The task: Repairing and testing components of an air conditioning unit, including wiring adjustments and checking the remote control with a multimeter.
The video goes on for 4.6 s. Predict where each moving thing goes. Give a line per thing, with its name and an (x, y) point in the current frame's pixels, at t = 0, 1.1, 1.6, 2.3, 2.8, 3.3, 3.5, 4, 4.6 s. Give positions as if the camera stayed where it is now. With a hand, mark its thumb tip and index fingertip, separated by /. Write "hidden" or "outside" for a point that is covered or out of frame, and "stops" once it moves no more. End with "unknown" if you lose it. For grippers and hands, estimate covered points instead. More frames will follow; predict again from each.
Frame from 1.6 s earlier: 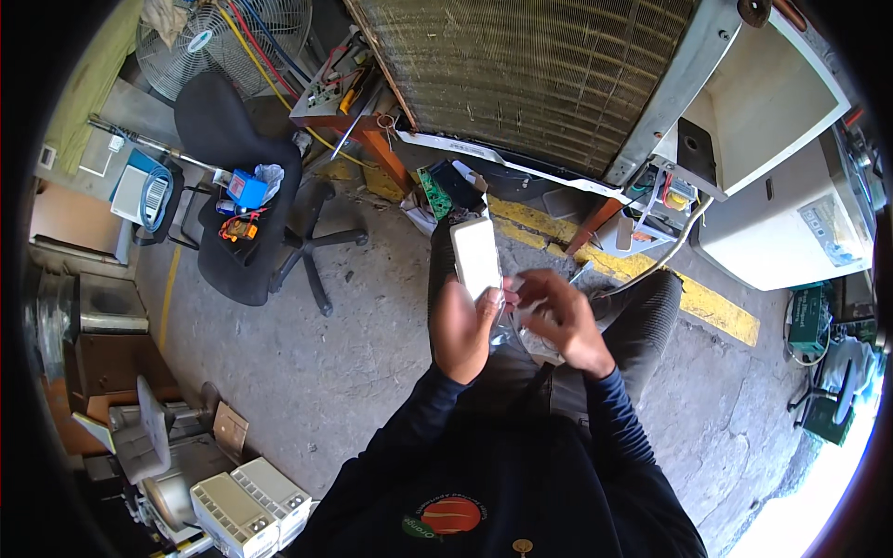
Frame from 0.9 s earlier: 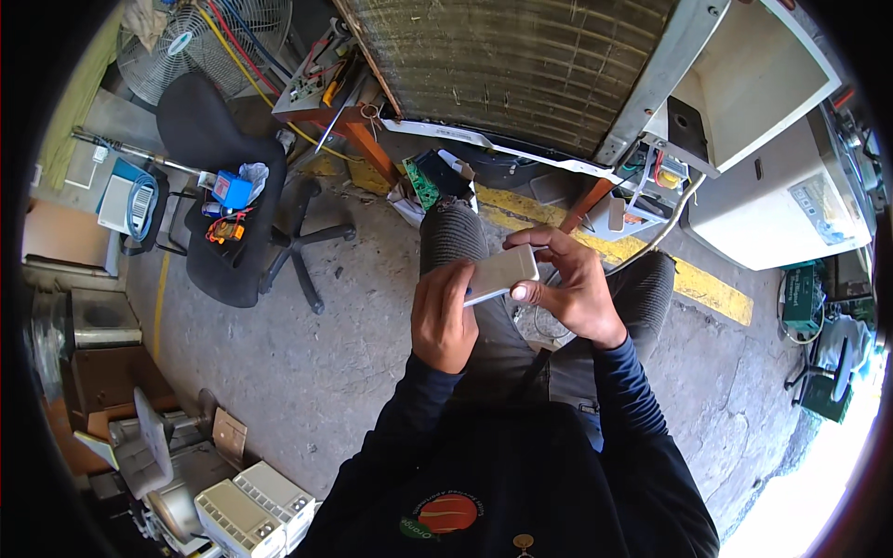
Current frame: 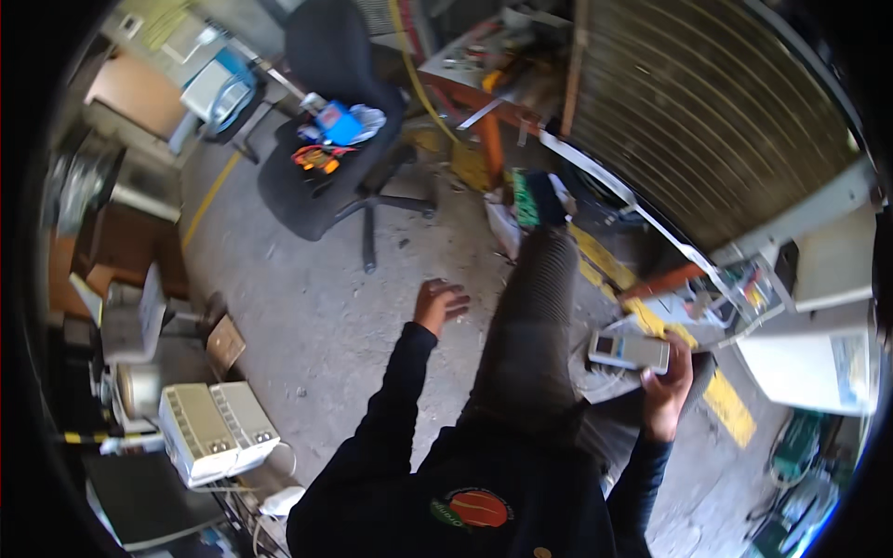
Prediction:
white remote control: (629, 350) (529, 326) (500, 312) (527, 334) (518, 333) (492, 304) (444, 274) (481, 305) (522, 377)
clear plastic sleeve: hidden (481, 259) (518, 226) (565, 254) (548, 247) (485, 219) (437, 181) (490, 212) (543, 291)
white remote sliding cover: hidden (542, 342) (511, 333) (532, 357) (527, 373) (549, 385) (556, 389) (555, 320) hidden
left hand: (452, 295)/(445, 281) (477, 286)/(485, 258) (453, 233)/(507, 213) (502, 242)/(563, 238) (486, 241)/(546, 236) (409, 219)/(465, 195) (357, 201)/(414, 168) (409, 214)/(478, 192) (494, 296)/(545, 293)
right hand: (640, 373)/(666, 332) (528, 358)/(542, 323) (537, 321)/(560, 305) (524, 336)/(509, 357) (519, 346)/(506, 335) (524, 373)/(530, 331) (545, 388)/(545, 356) (556, 326)/(544, 297) (548, 357)/(504, 371)

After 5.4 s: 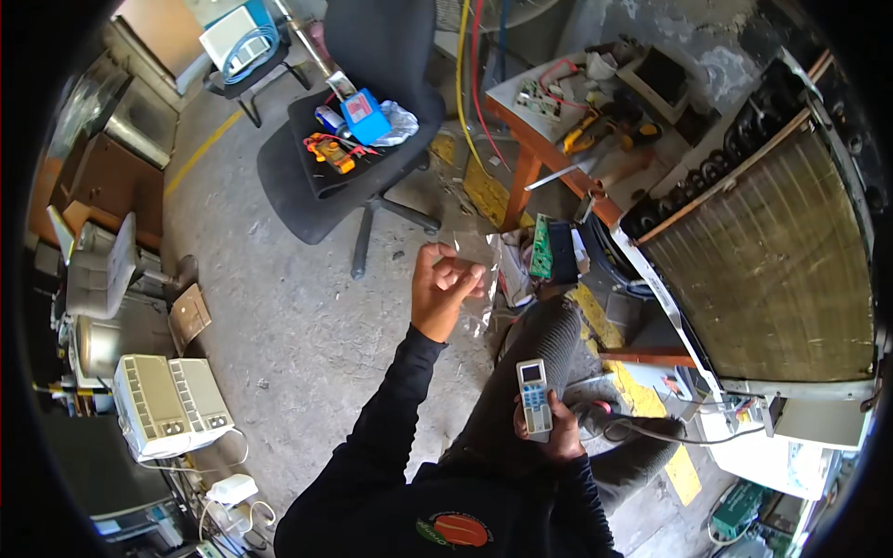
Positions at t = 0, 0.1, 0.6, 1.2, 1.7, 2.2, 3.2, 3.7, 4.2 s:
white remote control: (534, 398) (540, 401) (619, 383) (665, 407) (663, 402) (658, 391) (590, 412) (582, 421) (586, 369)
clear plastic sleeve: (476, 280) (486, 294) (552, 399) (591, 451) (592, 448) (585, 421) (317, 166) hidden hidden
small blue box: (364, 116) (364, 116) (364, 116) (364, 116) (364, 116) (364, 116) (364, 116) (353, 109) (503, 294)
left hand: (475, 274)/(471, 260) (485, 278)/(482, 267) (565, 366)/(561, 354) (597, 408)/(602, 404) (599, 424)/(609, 404) (586, 424)/(591, 379) (309, 174)/(297, 174) (376, 114)/(337, 131) (471, 320)/(465, 298)
right hand: (554, 392)/(515, 400) (561, 391)/(521, 397) (598, 394)/(592, 373) (630, 421)/(645, 395) (626, 418)/(636, 403) (618, 399)/(630, 389) (565, 422)/(568, 418) (564, 427)/(568, 423) (547, 390)/(554, 367)

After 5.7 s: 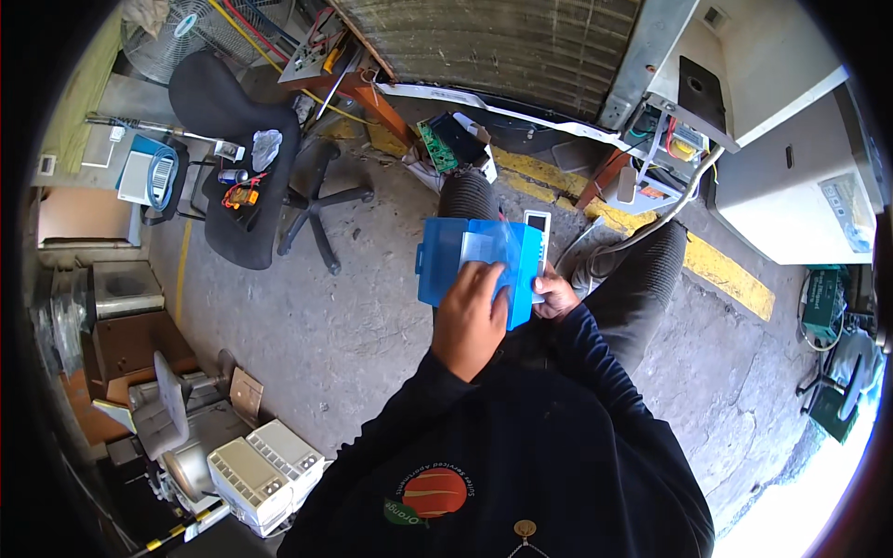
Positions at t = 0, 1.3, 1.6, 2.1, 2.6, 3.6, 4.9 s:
white remote control: (537, 251) (541, 252) (532, 236) (572, 264) (568, 266) (561, 262) (559, 262)
small blue box: (481, 268) (475, 258) (338, 211) (244, 148) stops
orange clamp multimeter with leads: (241, 197) (241, 197) (241, 197) (241, 197) (244, 192) (247, 258) (416, 226)
left hand: (497, 292)/(497, 261) (497, 278)/(448, 233) (373, 220)/(337, 216) (280, 142)/(244, 148) (262, 189)/(249, 209) (290, 256)/(302, 208) (444, 262)/(442, 223)
right hand: (529, 288)/(510, 253) (515, 282)/(516, 253) (505, 259)/(507, 246) (556, 286)/(562, 286) (552, 291)/(559, 283) (535, 289)/(542, 262) (536, 278)/(543, 262)

